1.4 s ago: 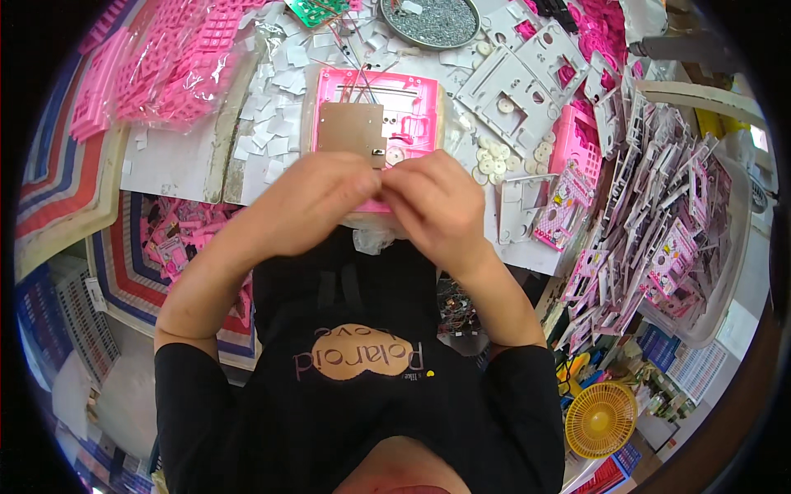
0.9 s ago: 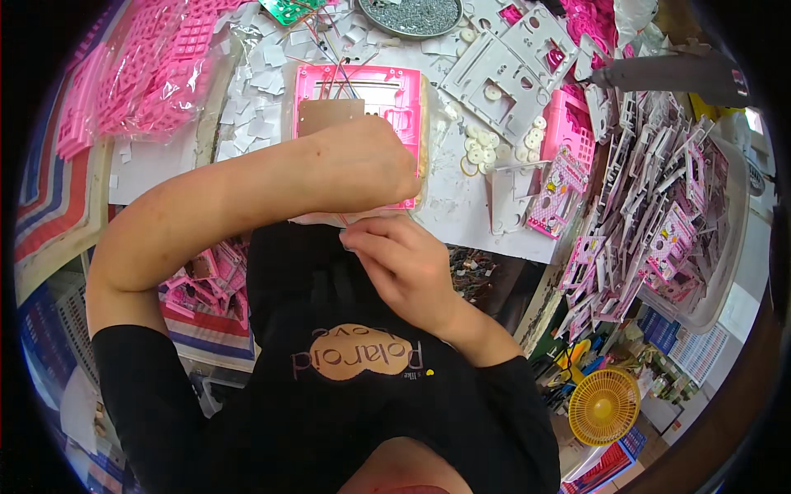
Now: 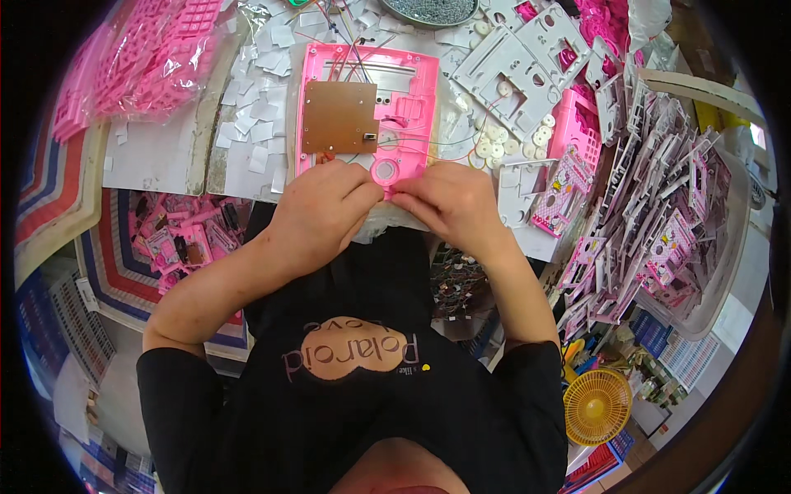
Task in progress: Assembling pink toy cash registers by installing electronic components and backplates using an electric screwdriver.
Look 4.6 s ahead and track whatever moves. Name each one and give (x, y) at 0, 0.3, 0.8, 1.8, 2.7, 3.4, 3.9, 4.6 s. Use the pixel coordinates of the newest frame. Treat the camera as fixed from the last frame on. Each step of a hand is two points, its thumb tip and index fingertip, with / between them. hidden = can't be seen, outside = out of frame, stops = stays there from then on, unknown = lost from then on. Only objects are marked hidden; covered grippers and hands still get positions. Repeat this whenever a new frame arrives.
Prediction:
thin red-orange wire lead: (386, 190) (397, 191) (396, 193) (359, 179) stops
thin blue wire lead: (361, 64) (361, 64) (361, 64) (343, 66) (330, 104) (373, 95) (376, 99) (379, 103)
left hand: (364, 207)/(375, 195) (357, 209)/(391, 193) (361, 221)/(394, 194) (348, 62)/(327, 59) (359, 50)/(354, 36) (365, 81)/(366, 72) (382, 109)/(377, 106) (367, 85)/(370, 77)
right hand: (398, 200)/(402, 186) (400, 203)/(401, 186) (423, 202)/(407, 174) (362, 77)/(383, 77) (393, 47)/(378, 26) (385, 138)/(391, 133) (386, 136)/(391, 129) (391, 100)/(395, 93)

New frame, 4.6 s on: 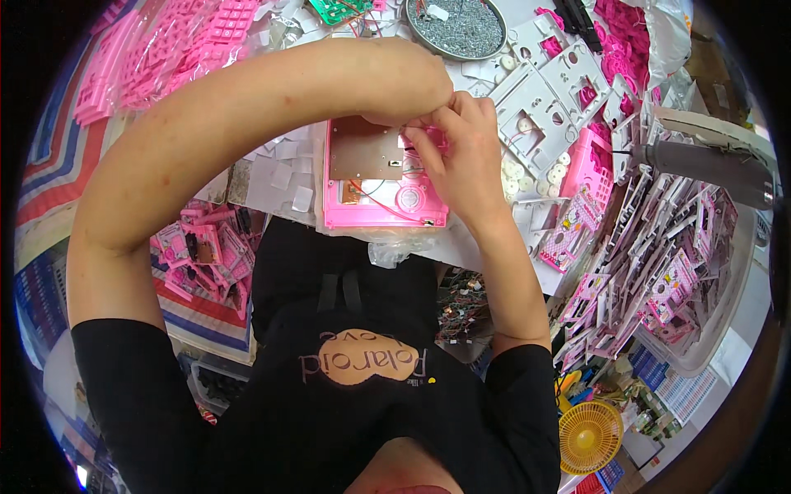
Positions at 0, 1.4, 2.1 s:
thin blue wire lead: (403, 132) (374, 104) hidden
thin dark red wire lead: hidden (361, 84) (384, 105)
left hand: (393, 113)/(397, 104) (361, 65)/(348, 51) (373, 115)/(370, 103)
right hand: (415, 131)/(420, 123) (411, 157)/(406, 126) (396, 118)/(401, 103)

